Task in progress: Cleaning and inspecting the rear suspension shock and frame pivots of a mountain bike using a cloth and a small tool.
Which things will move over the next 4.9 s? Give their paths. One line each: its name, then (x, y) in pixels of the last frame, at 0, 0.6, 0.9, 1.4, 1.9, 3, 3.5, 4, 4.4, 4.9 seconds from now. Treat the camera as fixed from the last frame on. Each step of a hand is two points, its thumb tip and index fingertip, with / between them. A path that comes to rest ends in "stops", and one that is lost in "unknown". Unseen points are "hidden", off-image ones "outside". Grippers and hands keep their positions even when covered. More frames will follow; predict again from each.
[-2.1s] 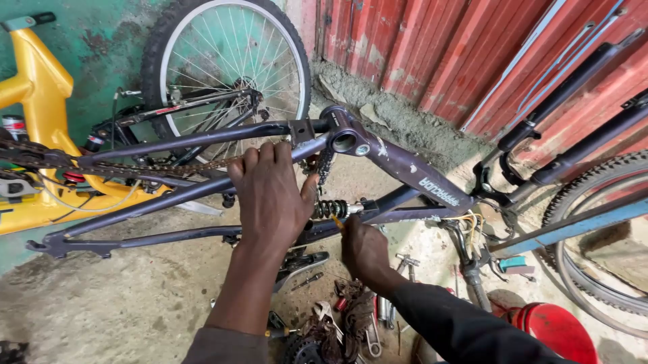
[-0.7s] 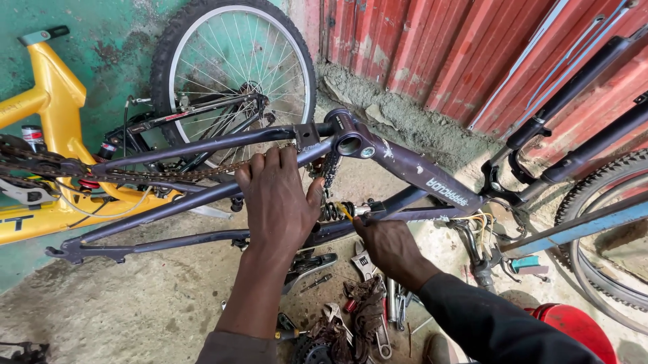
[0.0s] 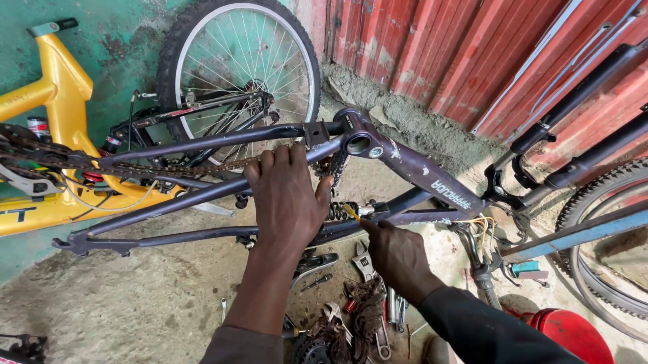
yellow toothbrush: (352, 213) (345, 208) (344, 210) (347, 216) (346, 214) (339, 213) (349, 206) (376, 173) (342, 179) (329, 179)
left hand: (327, 179)/(300, 158) (326, 176)/(298, 154) (326, 175)/(297, 155) (325, 177)/(298, 155) (326, 174)/(299, 153) (317, 167)/(297, 150) (298, 179)/(273, 159) (299, 176)/(274, 168) stops
right hand: (374, 238)/(361, 228) (358, 228)/(346, 218) (360, 244)/(347, 230) (364, 246)/(354, 230) (360, 241)/(348, 225) (354, 239)/(344, 229) (370, 217)/(370, 215) (397, 187)/(398, 184) (352, 198)/(348, 198) (339, 193)/(334, 200)

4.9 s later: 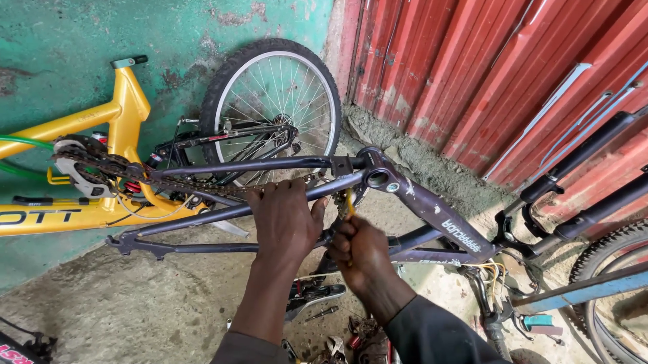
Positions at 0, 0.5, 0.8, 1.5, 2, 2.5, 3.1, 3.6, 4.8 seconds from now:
yellow toothbrush: (350, 205) (345, 208) (352, 204) (376, 239) (358, 208) (346, 212) (347, 219) (355, 210) (358, 226)
left hand: (326, 201)/(301, 193) (324, 199)/(301, 193) (325, 201)/(300, 192) (322, 202)/(302, 194) (311, 199)/(291, 193) (299, 202)/(296, 194) (287, 207)/(295, 193) (295, 201)/(293, 189) (314, 200)/(295, 191)
right hand: (358, 219)/(354, 224) (352, 222)/(347, 225) (361, 213)/(355, 221) (369, 246)/(364, 251) (349, 226)/(358, 200) (330, 220)/(326, 225) (334, 228)/(328, 228) (354, 219)/(354, 210) (359, 247)/(353, 233)

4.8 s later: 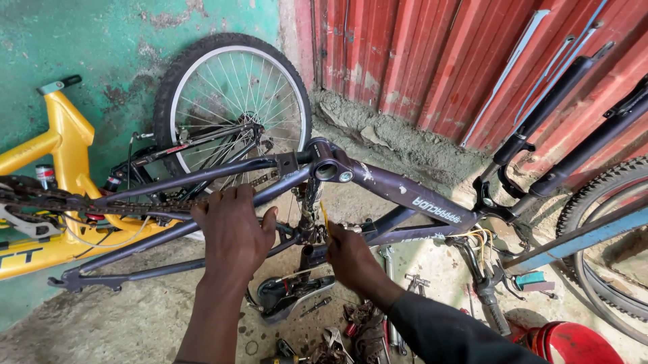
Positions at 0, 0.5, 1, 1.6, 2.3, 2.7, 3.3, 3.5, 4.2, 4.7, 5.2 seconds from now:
yellow toothbrush: (326, 222) (327, 228) (316, 230) (317, 221) (311, 258) (286, 263) (291, 216) (280, 216) (323, 207) (323, 229) (400, 235)
left hand: (273, 204)/(252, 198) (271, 212)/(251, 198) (273, 212)/(252, 199) (273, 212)/(253, 202) (274, 214)/(255, 201) (273, 214)/(254, 203) (273, 212)/(253, 206) (273, 212)/(254, 206) (276, 205)/(253, 200) (274, 206)/(252, 195) (271, 195)/(248, 183)
right hand: (329, 245)/(323, 231) (331, 244)/(317, 251) (317, 241)/(306, 248) (321, 231)/(309, 240) (311, 275)/(301, 282) (293, 276)/(288, 290) (320, 222)/(312, 238) (309, 219)/(298, 235) (342, 210)/(334, 225) (337, 239)/(333, 240) (411, 234)/(399, 229)

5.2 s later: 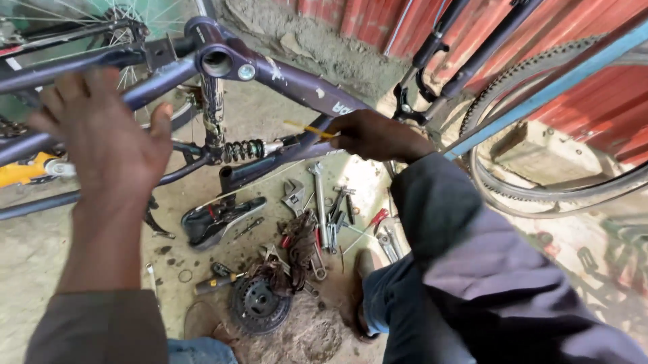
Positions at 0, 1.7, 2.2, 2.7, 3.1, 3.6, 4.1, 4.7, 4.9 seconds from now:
yellow toothbrush: (316, 131) (373, 238) hidden hidden hidden hidden hidden hidden hidden
dirty brown rag: (294, 251) (307, 246) (284, 234) (247, 166) (226, 181) (227, 184) (267, 167) (244, 190) (244, 191)
left hand: (161, 110)/(122, 95) (162, 56)/(93, 21) (192, 93)/(189, 103) (247, 126)/(249, 126) (193, 87)/(210, 105) (195, 98)/(185, 99) (243, 141)/(241, 133) (247, 132)/(252, 139) (229, 113)/(253, 127)
right hand: (337, 144)/(325, 141) (273, 269)/(277, 264) (303, 204)/(301, 204) (290, 109)/(287, 107) (263, 106)/(266, 108) (261, 105)/(257, 96) (284, 114)/(274, 82) (276, 118)/(277, 115) (267, 120)/(270, 115)

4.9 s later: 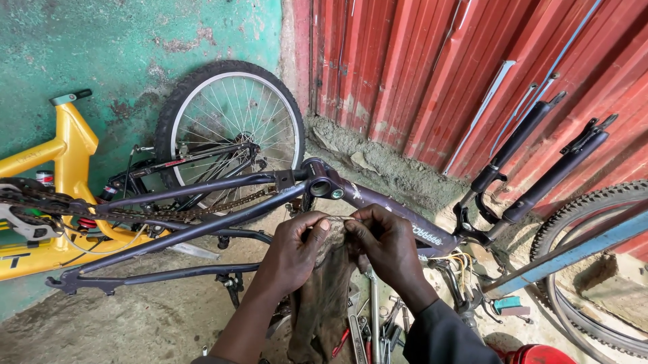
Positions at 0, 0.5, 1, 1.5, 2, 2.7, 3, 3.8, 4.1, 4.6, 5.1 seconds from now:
dirty brown rag: (324, 283) (316, 257) (337, 252) (346, 252) (340, 260) (334, 292) (320, 288) (372, 235) (379, 245) (346, 255) (286, 235)
left hand: (321, 220)/(335, 231) (309, 210)/(319, 197) (330, 253)/(354, 239) (336, 237)/(331, 233) (330, 234)/(326, 234) (328, 246)/(332, 252) (330, 237)/(334, 238) (350, 308)/(355, 287) (311, 325)/(310, 317) (284, 309)/(287, 299) (275, 250)/(278, 232)
right hand: (346, 227)/(348, 223) (353, 222)/(345, 237) (345, 236)/(339, 227) (344, 231)/(343, 229) (342, 232)/(341, 234) (350, 242)/(360, 233) (353, 237)/(340, 231) (358, 229)/(344, 232) (372, 222)/(361, 224) (351, 234)/(346, 233) (300, 212)/(313, 197)

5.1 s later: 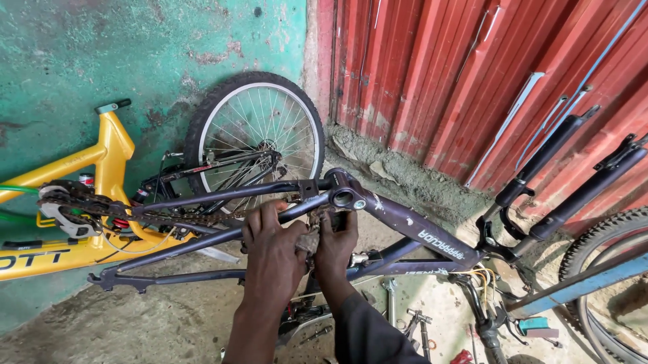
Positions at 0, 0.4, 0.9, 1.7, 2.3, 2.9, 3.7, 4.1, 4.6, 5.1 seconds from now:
dirty brown rag: (309, 241) (310, 243) (315, 236) (311, 239) (317, 238) (323, 246) (341, 250) (328, 252) (322, 252) (315, 264)
left hand: (298, 255)/(302, 238) (300, 248)/(298, 238) (306, 252)/(301, 235) (304, 253)/(298, 239) (302, 253)/(298, 244) (309, 255)/(300, 253) (328, 280)/(325, 279) (324, 312)/(323, 302) (324, 329)/(325, 328) (320, 322)/(322, 326)
right hand: (322, 219)/(335, 204) (327, 205)/(341, 194) (331, 210)/(327, 199) (325, 208)/(337, 204) (324, 240)/(335, 231) (334, 225)/(340, 234) (351, 246)/(348, 247) (341, 247)/(336, 244) (335, 244)/(331, 237) (322, 249)/(319, 239)

